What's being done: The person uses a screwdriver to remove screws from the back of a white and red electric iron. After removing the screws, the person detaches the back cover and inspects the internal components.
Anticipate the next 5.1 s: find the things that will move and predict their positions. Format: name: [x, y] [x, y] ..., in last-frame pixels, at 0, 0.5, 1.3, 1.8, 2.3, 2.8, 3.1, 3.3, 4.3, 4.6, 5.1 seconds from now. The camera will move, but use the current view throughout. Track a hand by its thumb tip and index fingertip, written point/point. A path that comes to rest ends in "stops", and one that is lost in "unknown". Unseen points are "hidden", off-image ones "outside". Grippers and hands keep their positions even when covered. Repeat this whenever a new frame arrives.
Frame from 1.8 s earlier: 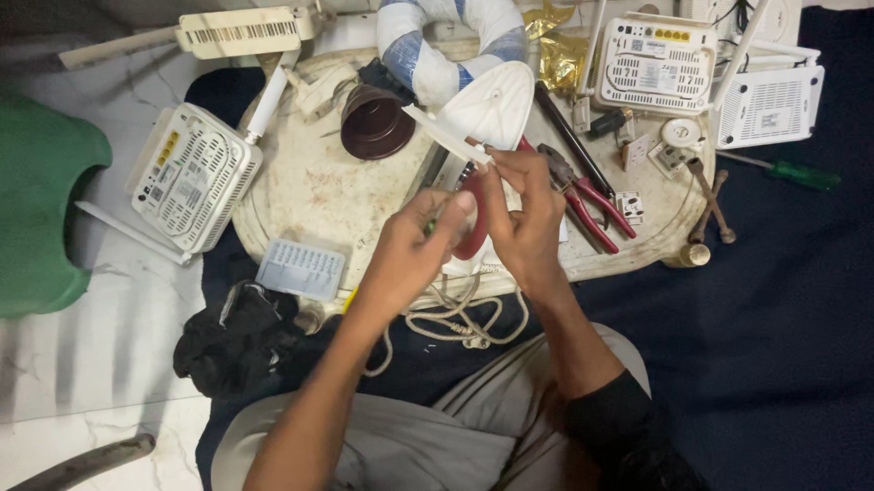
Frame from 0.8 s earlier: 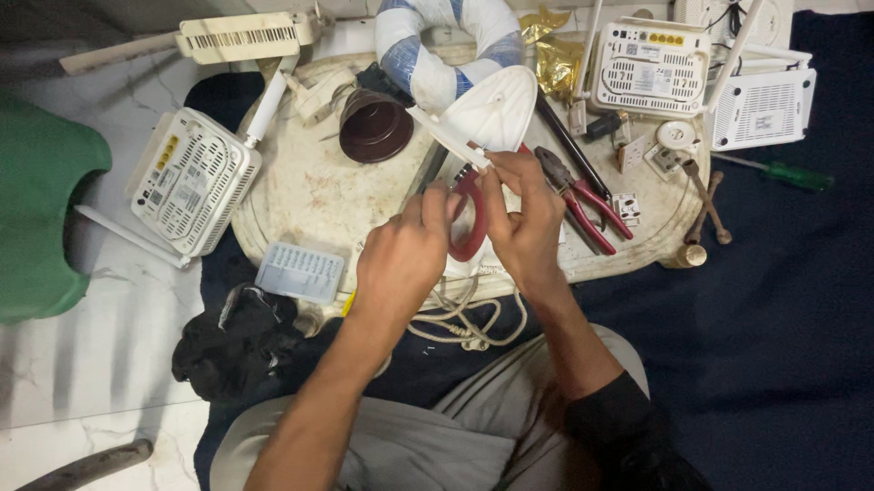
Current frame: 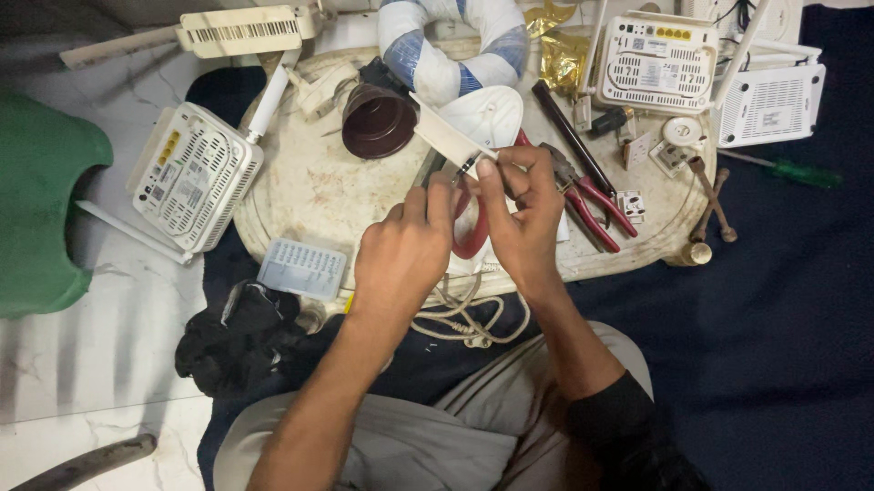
small green and gray screwdriver: [456, 179] [441, 202] [445, 202] [451, 177] [454, 185] [454, 196] [462, 190] [460, 189] [444, 183] [450, 179] [453, 175]
white plastic iron back cover: [470, 125] [456, 143] [462, 141] [477, 128] [490, 124] [491, 122] [489, 123] [490, 123] [484, 118] [484, 119] [493, 118]
left hand: [449, 202]/[434, 181] [460, 203]/[443, 183] [443, 217]/[430, 188] [436, 193]/[415, 173] [437, 200]/[432, 174] [444, 195]/[469, 200] [450, 195]/[469, 226] [449, 196]/[463, 224] [453, 193]/[438, 191] [454, 202]/[429, 185] [452, 197]/[430, 179]
right hand: [480, 155]/[495, 147] [487, 162]/[500, 134] [489, 160]/[490, 135] [506, 155]/[513, 130] [516, 151]/[524, 128] [515, 152]/[525, 127] [510, 152]/[517, 128] [504, 154]/[514, 133] [504, 152]/[504, 124] stops

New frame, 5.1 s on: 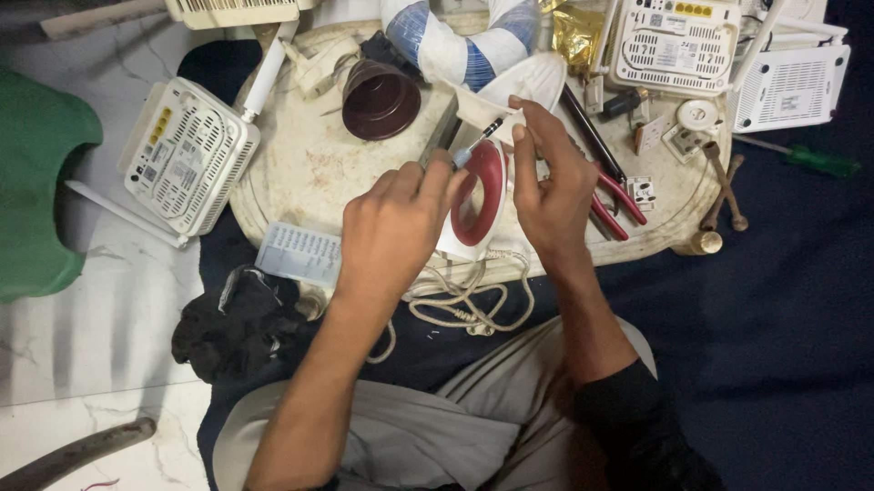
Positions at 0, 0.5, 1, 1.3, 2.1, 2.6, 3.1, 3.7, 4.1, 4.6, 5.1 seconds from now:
small green and gray screwdriver: [462, 158] [461, 167] [453, 170] [455, 172] [451, 173] [456, 173] [457, 166] [457, 159] [455, 166] stops
white plastic iron back cover: [505, 97] [513, 86] [512, 87] [512, 78] [519, 78] [532, 70] [526, 70] [492, 96] [495, 91] [500, 88] [507, 89]
left hand: [461, 182]/[438, 162] [450, 176]/[470, 203] [459, 184]/[462, 182] [465, 183]/[455, 182] [462, 181]/[442, 159] [456, 193]/[461, 195] [458, 188]/[440, 162] [451, 184]/[443, 143] [457, 184]/[444, 181] [452, 183]/[458, 189] [461, 180]/[448, 154]
right hand: [519, 129]/[520, 101] [517, 141]/[534, 120] [518, 139]/[527, 116] [520, 137]/[530, 117] [518, 141]/[530, 125] [527, 143]/[543, 126] [527, 137]/[541, 120] [527, 138]/[550, 109] [527, 136]/[553, 94] [521, 135]/[533, 101] [521, 135]/[533, 100]

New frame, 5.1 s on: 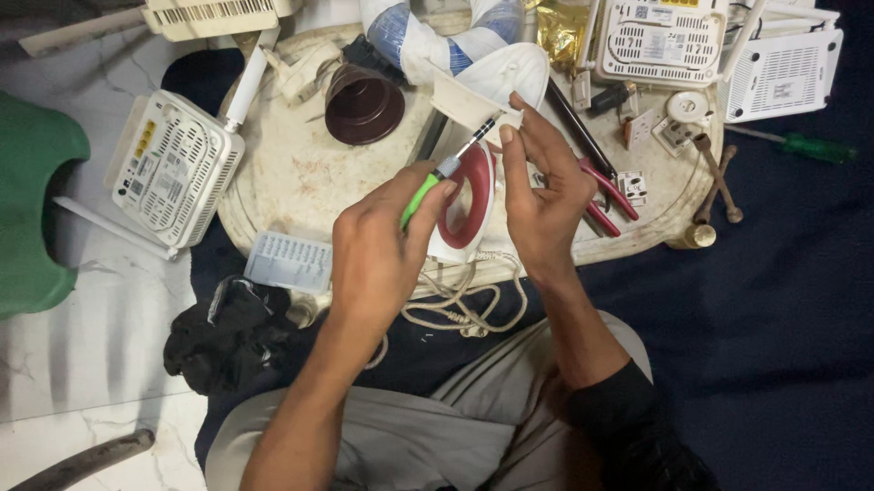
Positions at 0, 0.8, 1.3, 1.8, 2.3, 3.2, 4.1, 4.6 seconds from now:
white plastic iron back cover: [492, 90] [488, 107] [490, 103] [492, 101] [489, 101] [483, 105] [475, 105] [482, 101]
left hand: [446, 184]/[433, 158] [438, 201]/[432, 160] [438, 186]/[459, 194] [444, 196]/[444, 205] [441, 197]/[426, 172] [446, 192]/[445, 195] [448, 191]/[438, 187] [442, 185]/[462, 209]

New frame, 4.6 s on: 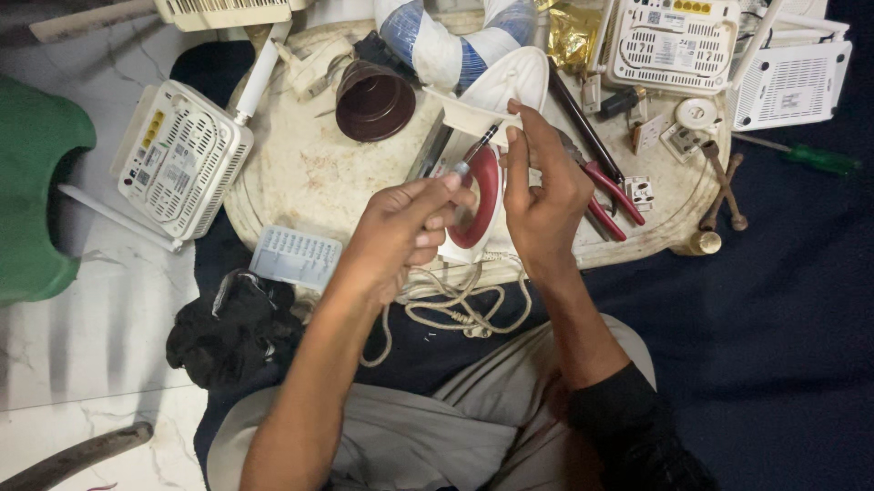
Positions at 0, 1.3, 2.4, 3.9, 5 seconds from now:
white plastic iron back cover: [492, 95] [484, 98] [481, 97] [474, 102] [469, 113]
left hand: [450, 180]/[468, 204] [445, 178]/[476, 189] [455, 190]/[435, 162] [460, 187]/[434, 165] [458, 180]/[474, 188]
right hand: [513, 133]/[518, 105] [507, 136]/[509, 108] [504, 139]/[505, 109] [500, 140]/[503, 113] [499, 143]/[500, 114]

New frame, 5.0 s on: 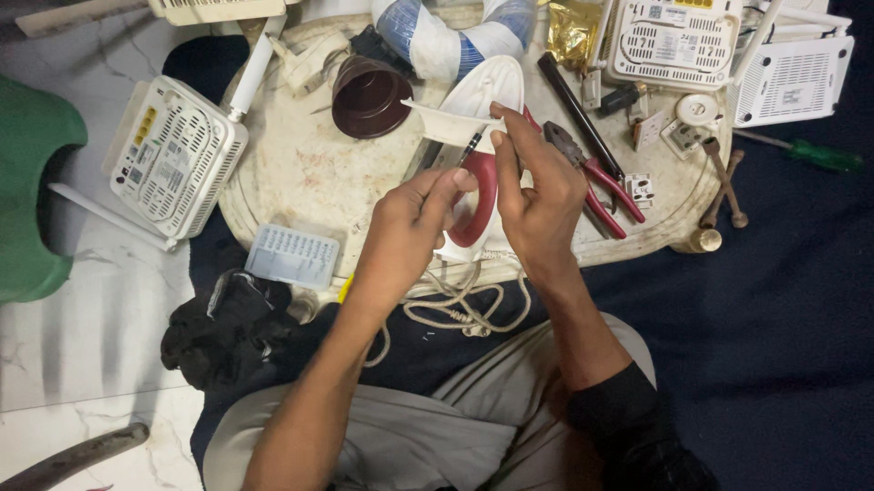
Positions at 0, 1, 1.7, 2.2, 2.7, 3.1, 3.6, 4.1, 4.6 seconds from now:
small green and gray screwdriver: [460, 162] [455, 160] [458, 160] [452, 158] [440, 185] [440, 191] [449, 171] [440, 181] [437, 204]
white plastic iron back cover: [470, 106] [468, 113] [469, 106] [468, 106] [467, 111] [467, 106] [473, 113] [465, 127] [478, 114]
left hand: [459, 175]/[475, 183] [449, 157]/[460, 174] [448, 168]/[469, 187] [455, 178]/[433, 162] [429, 151]/[455, 180] [429, 153]/[474, 197] [455, 183]/[447, 186] [460, 176]/[442, 174] [452, 181]/[461, 181]
right hand: [501, 138]/[502, 108] [492, 142]/[493, 112] [493, 141]/[492, 111] [491, 142]/[491, 113] [489, 140]/[492, 111] [492, 139]/[489, 112] [492, 141]/[483, 114] [494, 137]/[497, 110] [493, 137]/[487, 111]

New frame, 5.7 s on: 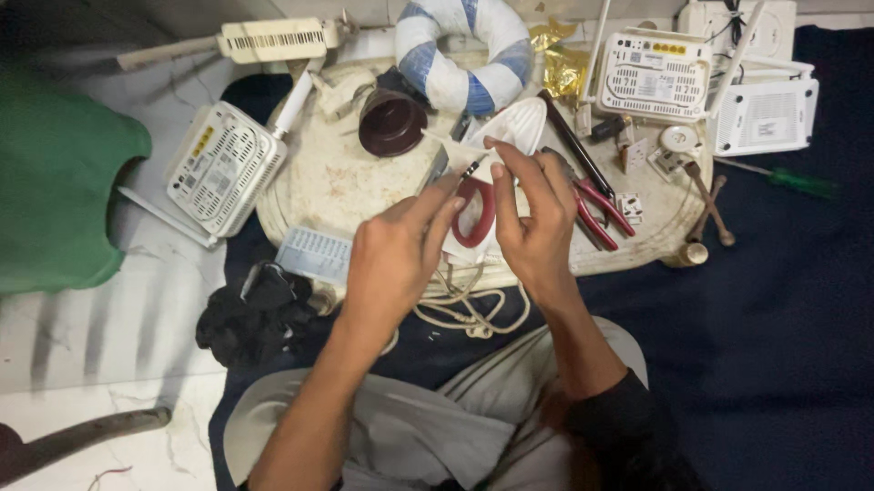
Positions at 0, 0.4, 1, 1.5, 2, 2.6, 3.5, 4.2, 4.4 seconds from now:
small green and gray screwdriver: [462, 179] [441, 217] [463, 189] [442, 171] [435, 181] [451, 182] [447, 186] [444, 175] [441, 176]
white plastic iron back cover: [493, 139] [480, 156] [497, 118] [463, 128] [484, 124] [500, 108] [491, 100] [477, 127] [476, 137]
left hand: [457, 202]/[459, 168] [463, 218]/[465, 185] [460, 201]/[465, 191] [429, 182]/[423, 193] [428, 192]/[423, 199] [449, 204]/[433, 184] [449, 203]/[440, 174] [434, 193]/[448, 194] [433, 191]/[441, 186]
right hand: [498, 171]/[494, 143] [488, 187]/[498, 147] [516, 161]/[522, 126] [488, 154]/[492, 120] [489, 160]/[486, 128] [504, 150]/[499, 121] [499, 157]/[502, 138] [502, 157]/[508, 144] [506, 155]/[515, 136]

